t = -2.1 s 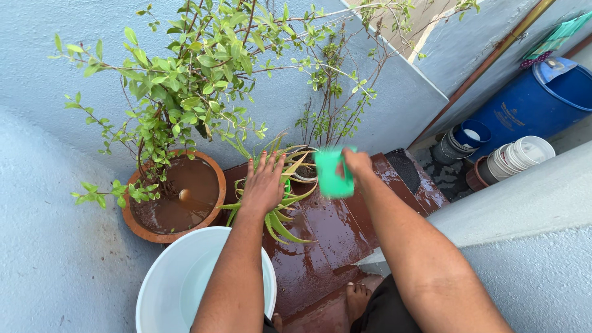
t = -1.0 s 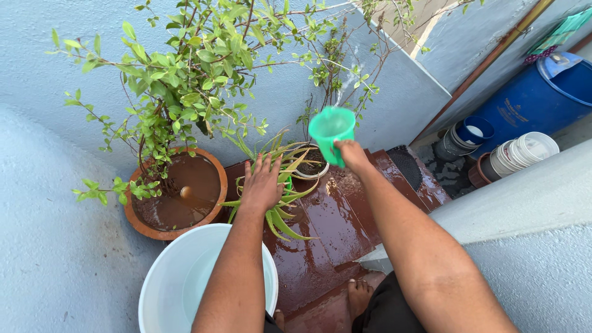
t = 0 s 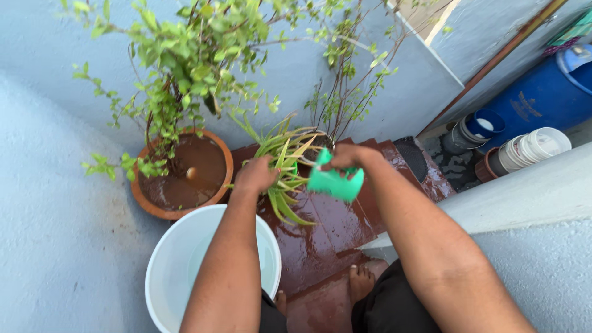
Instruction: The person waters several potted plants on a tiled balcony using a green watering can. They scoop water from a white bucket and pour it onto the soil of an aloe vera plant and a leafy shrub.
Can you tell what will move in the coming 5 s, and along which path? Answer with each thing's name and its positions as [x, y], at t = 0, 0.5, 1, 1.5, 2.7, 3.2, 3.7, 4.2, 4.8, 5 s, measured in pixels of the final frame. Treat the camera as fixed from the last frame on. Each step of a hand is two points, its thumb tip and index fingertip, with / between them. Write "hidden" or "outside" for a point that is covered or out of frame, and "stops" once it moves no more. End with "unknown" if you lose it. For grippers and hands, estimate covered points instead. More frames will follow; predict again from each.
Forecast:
green plastic mug with spout: [335, 178] [235, 219] [232, 246] [227, 264] [255, 207] [260, 184] [262, 166] [271, 156] [291, 147] [312, 134]
left hand: [278, 171]/[270, 157] [202, 176]/[209, 192] [179, 267]/[179, 262] [193, 292]/[198, 264] [227, 206]/[231, 200] [228, 191]/[235, 192] [231, 171]/[240, 176] [245, 160]/[240, 149] [250, 157]/[235, 148] [252, 186]/[226, 157]
right hand: [319, 170]/[336, 171] [238, 235]/[246, 210] [233, 267]/[232, 256] [236, 295]/[233, 283] [275, 191]/[279, 191] [298, 174]/[296, 170] [281, 172]/[283, 166] [290, 161]/[284, 152] [298, 152]/[304, 143] [311, 140]/[345, 133]

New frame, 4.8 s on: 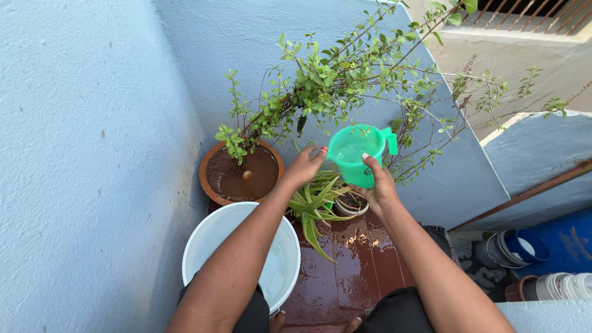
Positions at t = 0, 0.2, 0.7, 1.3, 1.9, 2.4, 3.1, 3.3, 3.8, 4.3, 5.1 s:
green plastic mug with spout: [359, 155] [375, 155] [389, 161] [385, 157] [379, 153] [377, 149] [374, 147] [375, 146] [375, 145] [373, 146] [368, 142]
left hand: [329, 150]/[315, 144] [320, 172]/[307, 146] [299, 171]/[288, 146] [306, 175]/[300, 144] [303, 176]/[295, 147] [302, 176]/[295, 147] [302, 176]/[296, 147] [303, 176]/[296, 147] [303, 177]/[297, 148] stops
right hand: [367, 157]/[367, 159] [376, 156]/[400, 165] [384, 163]/[419, 178] [378, 158]/[414, 170] [371, 155]/[409, 165] [370, 154]/[409, 163] [368, 152]/[407, 159] [367, 151]/[407, 159] [368, 150]/[405, 155] [366, 151]/[407, 158] [360, 149]/[402, 152]

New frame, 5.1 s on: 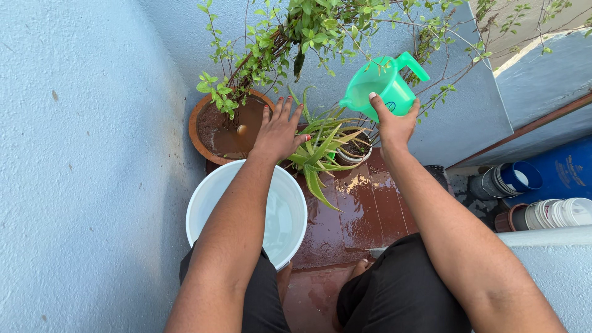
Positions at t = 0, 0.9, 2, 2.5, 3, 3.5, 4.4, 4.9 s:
green plastic mug with spout: [380, 89] [379, 90] [380, 90] [377, 87] [360, 91] [329, 100] stops
left hand: [309, 137]/[300, 104] [305, 137]/[296, 104] [305, 140]/[296, 109] [301, 142]/[291, 130] [277, 150]/[281, 147] [279, 169]/[282, 154] [301, 174]/[287, 150] unknown
right hand: [372, 98]/[418, 98] [369, 100]/[415, 102] [371, 98]/[417, 100] [368, 96]/[414, 95] [357, 102]/[396, 98] [326, 109]/[369, 98] [320, 114]/[365, 99] [321, 113]/[365, 98]

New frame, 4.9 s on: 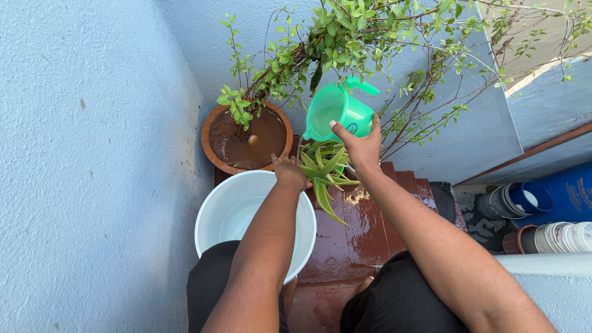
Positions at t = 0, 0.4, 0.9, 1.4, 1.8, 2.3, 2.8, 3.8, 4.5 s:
green plastic mug with spout: [339, 115] [340, 114] [340, 114] [358, 113] [393, 119] [402, 119] [396, 119] [380, 117] [375, 118]
right hand: [333, 126]/[376, 114] [334, 127]/[377, 115] [334, 126]/[377, 114] [357, 119]/[395, 119] [389, 121]/[427, 129] [398, 123]/[438, 130] [392, 125]/[434, 128] [376, 124]/[416, 121] [373, 126]/[412, 121]

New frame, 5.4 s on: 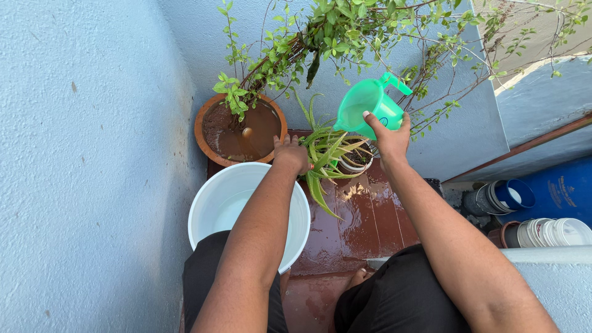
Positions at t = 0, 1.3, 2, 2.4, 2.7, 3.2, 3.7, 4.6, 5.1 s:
green plastic mug with spout: [370, 109] [379, 107] [386, 111] [381, 106] [387, 110] [401, 112] [406, 105] [408, 125] [407, 123]
left hand: [311, 167]/[301, 152] [310, 167]/[301, 151] [291, 166]/[299, 156] stops
right hand: [367, 116]/[404, 112] [371, 114]/[418, 113] [379, 115]/[423, 121] [384, 108]/[415, 119] [383, 111]/[421, 121] [403, 106]/[420, 120] [401, 108]/[442, 122] [409, 112]/[428, 140] [414, 109]/[424, 135]

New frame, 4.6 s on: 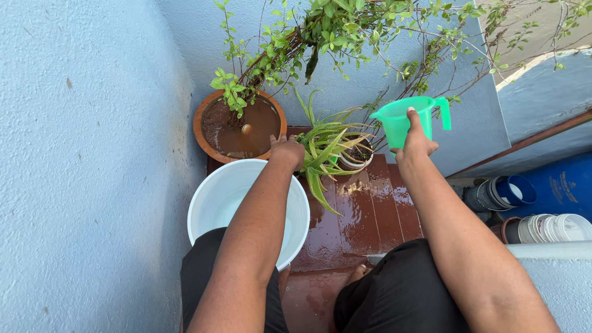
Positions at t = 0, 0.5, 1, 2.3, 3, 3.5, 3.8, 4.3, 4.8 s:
green plastic mug with spout: [407, 122] [407, 120] [404, 113] [392, 112] [383, 114] [368, 127] [374, 123] [389, 106] [386, 115]
right hand: [408, 109]/[428, 137] [413, 106]/[424, 132] [409, 104]/[429, 130] [394, 108]/[428, 122] [382, 113]/[419, 118] [370, 124]/[404, 124] [373, 121]/[409, 121] [386, 110]/[427, 113] [380, 117]/[424, 117]

